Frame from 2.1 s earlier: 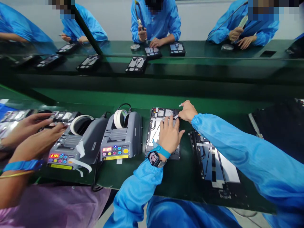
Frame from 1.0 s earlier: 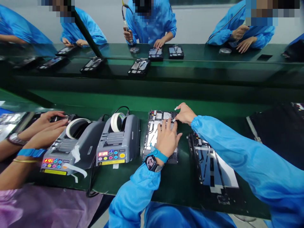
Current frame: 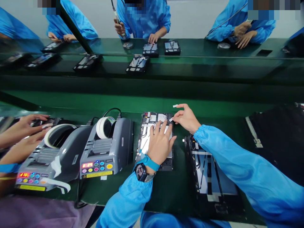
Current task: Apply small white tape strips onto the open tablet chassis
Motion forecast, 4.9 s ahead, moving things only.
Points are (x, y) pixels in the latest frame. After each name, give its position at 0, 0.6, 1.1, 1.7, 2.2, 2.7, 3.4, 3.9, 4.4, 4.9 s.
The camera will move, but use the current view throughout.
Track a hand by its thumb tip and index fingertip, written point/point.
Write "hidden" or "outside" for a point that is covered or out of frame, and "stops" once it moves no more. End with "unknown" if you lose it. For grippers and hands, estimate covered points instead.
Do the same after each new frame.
open tablet chassis: (211, 174) (211, 174) (211, 174) (211, 174) (211, 174) (211, 174) (212, 171) (212, 167) (158, 139) (155, 143)
small white tape strip: (175, 106) (173, 108) (173, 108) (175, 109) (175, 109) (176, 110) (240, 169) (243, 167) (181, 138) (175, 143)
left hand: (174, 136)/(171, 125) (173, 136)/(172, 125) (173, 136)/(171, 125) (173, 136)/(171, 125) (174, 138)/(171, 127) (175, 135)/(171, 124) (203, 203)/(193, 175) (212, 213)/(187, 175) (147, 158)/(134, 142) (143, 155)/(131, 143)
right hand: (172, 119)/(176, 108) (170, 121)/(174, 110) (171, 121)/(174, 110) (171, 120)/(176, 111) (170, 119)/(176, 111) (170, 118)/(176, 111) (237, 187)/(238, 173) (237, 189)/(235, 167) (174, 153)/(181, 141) (168, 158)/(174, 145)

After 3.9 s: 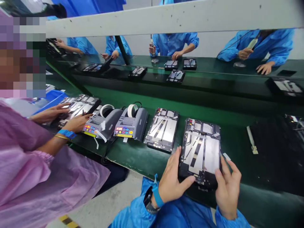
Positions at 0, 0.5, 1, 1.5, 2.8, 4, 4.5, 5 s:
open tablet chassis: (201, 151) (164, 124) (162, 128) stops
open tablet chassis: hidden (200, 158) (200, 158) (200, 158) (203, 159) (202, 161) (201, 165) (195, 163)
small white tape strip: (227, 156) (180, 126) (176, 129) (230, 164) (190, 134) (191, 135) (190, 137) (192, 138)
left hand: (192, 179)/(179, 149) (154, 132)/(148, 122) (152, 132)/(145, 124) (185, 177)/(182, 158) (192, 158)/(191, 143) (191, 155)/(189, 143) (194, 156)/(190, 144) (194, 155)/(189, 144)
right hand: (217, 169)/(222, 158) (173, 134)/(180, 129) (168, 136)/(175, 132) (218, 173)/(229, 167) (195, 137)/(190, 136) (193, 140)/(190, 136) (192, 141)/(190, 137) (193, 143)/(192, 136)

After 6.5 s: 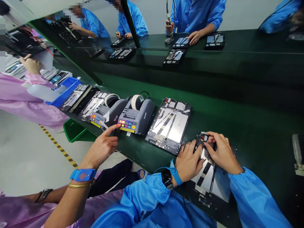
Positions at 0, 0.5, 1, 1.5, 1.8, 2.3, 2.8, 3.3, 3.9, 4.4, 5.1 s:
right hand: (206, 142)/(205, 134) (211, 136)/(211, 138) (208, 140)/(208, 144) (206, 140)/(207, 144) (206, 142)/(207, 141) (207, 145)/(206, 141) (205, 142)/(206, 145) stops

